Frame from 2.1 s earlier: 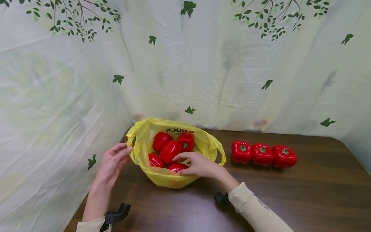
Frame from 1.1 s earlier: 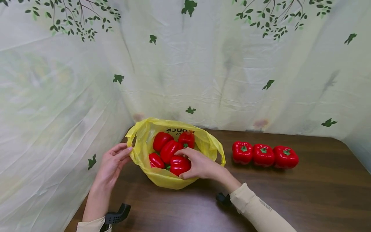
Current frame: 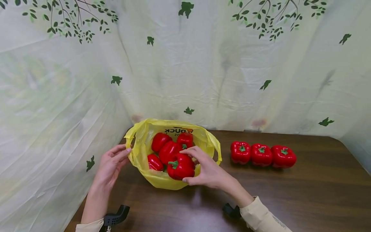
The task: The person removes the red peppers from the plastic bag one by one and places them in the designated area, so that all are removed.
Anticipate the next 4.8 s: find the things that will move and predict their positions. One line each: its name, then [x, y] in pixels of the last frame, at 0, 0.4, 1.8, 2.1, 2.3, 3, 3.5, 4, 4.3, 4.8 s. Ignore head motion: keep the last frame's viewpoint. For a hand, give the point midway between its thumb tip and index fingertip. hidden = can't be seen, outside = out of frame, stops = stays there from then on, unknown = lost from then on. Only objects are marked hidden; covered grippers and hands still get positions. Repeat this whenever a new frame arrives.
red bell pepper: [181, 167] [186, 167] [217, 161] [227, 160] [235, 161] [268, 158] [299, 154] [324, 151] [323, 154] [313, 159]
right hand: [176, 166] [183, 166] [216, 161] [227, 159] [234, 161] [266, 158] [296, 157] [319, 151] [319, 154] [310, 158]

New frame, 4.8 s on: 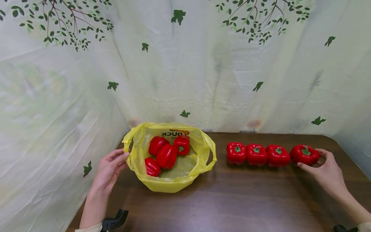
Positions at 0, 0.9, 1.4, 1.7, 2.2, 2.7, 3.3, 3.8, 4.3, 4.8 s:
red bell pepper: [305, 156] [298, 158] stops
right hand: [303, 156] [295, 159] [301, 154] [293, 151] [255, 155] [219, 162] [185, 162] [168, 158] [158, 155] [160, 157]

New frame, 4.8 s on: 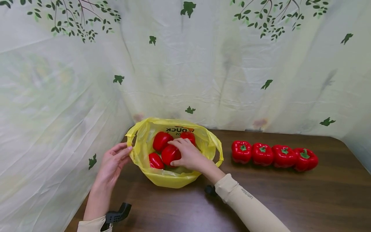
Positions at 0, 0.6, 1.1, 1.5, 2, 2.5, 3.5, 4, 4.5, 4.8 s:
red bell pepper: [170, 155] [175, 160] [175, 159] [174, 155] [173, 155] [181, 157] [222, 165] [236, 169] [243, 169] [244, 169]
right hand: [164, 153] [170, 159] [170, 158] [171, 154] [171, 155] [179, 156] [220, 166] [233, 169] [241, 169] [242, 169]

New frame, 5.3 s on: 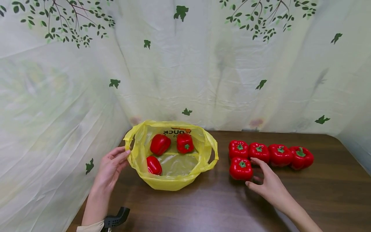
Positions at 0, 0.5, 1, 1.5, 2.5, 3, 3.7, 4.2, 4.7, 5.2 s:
right hand: [242, 170] [236, 163] [206, 164] [176, 165] [149, 158] [147, 159] [147, 162] stops

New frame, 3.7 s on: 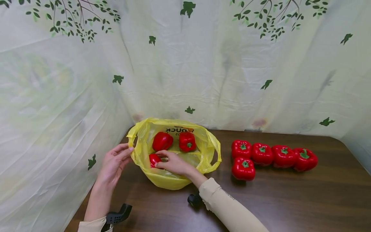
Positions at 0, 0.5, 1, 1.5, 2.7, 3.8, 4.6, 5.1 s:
red bell pepper: [155, 161] [156, 161] [158, 164] [158, 164] [158, 164] [165, 160] [171, 155] [183, 157]
right hand: [149, 159] [152, 158] [150, 159] [151, 161] [149, 162] [159, 154] [167, 149] [180, 152]

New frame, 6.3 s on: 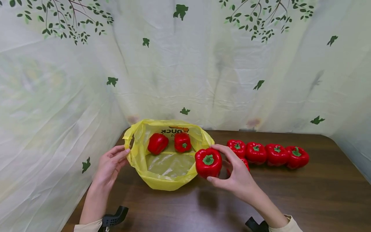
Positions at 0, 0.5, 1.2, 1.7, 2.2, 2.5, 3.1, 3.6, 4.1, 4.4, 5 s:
red bell pepper: [208, 163] [230, 166] [263, 168] [266, 172] [263, 173] [261, 172] stops
right hand: [204, 162] [225, 166] [258, 169] [260, 172] [257, 173] [255, 173] [255, 172] [260, 167] [237, 167] [218, 168] [183, 164]

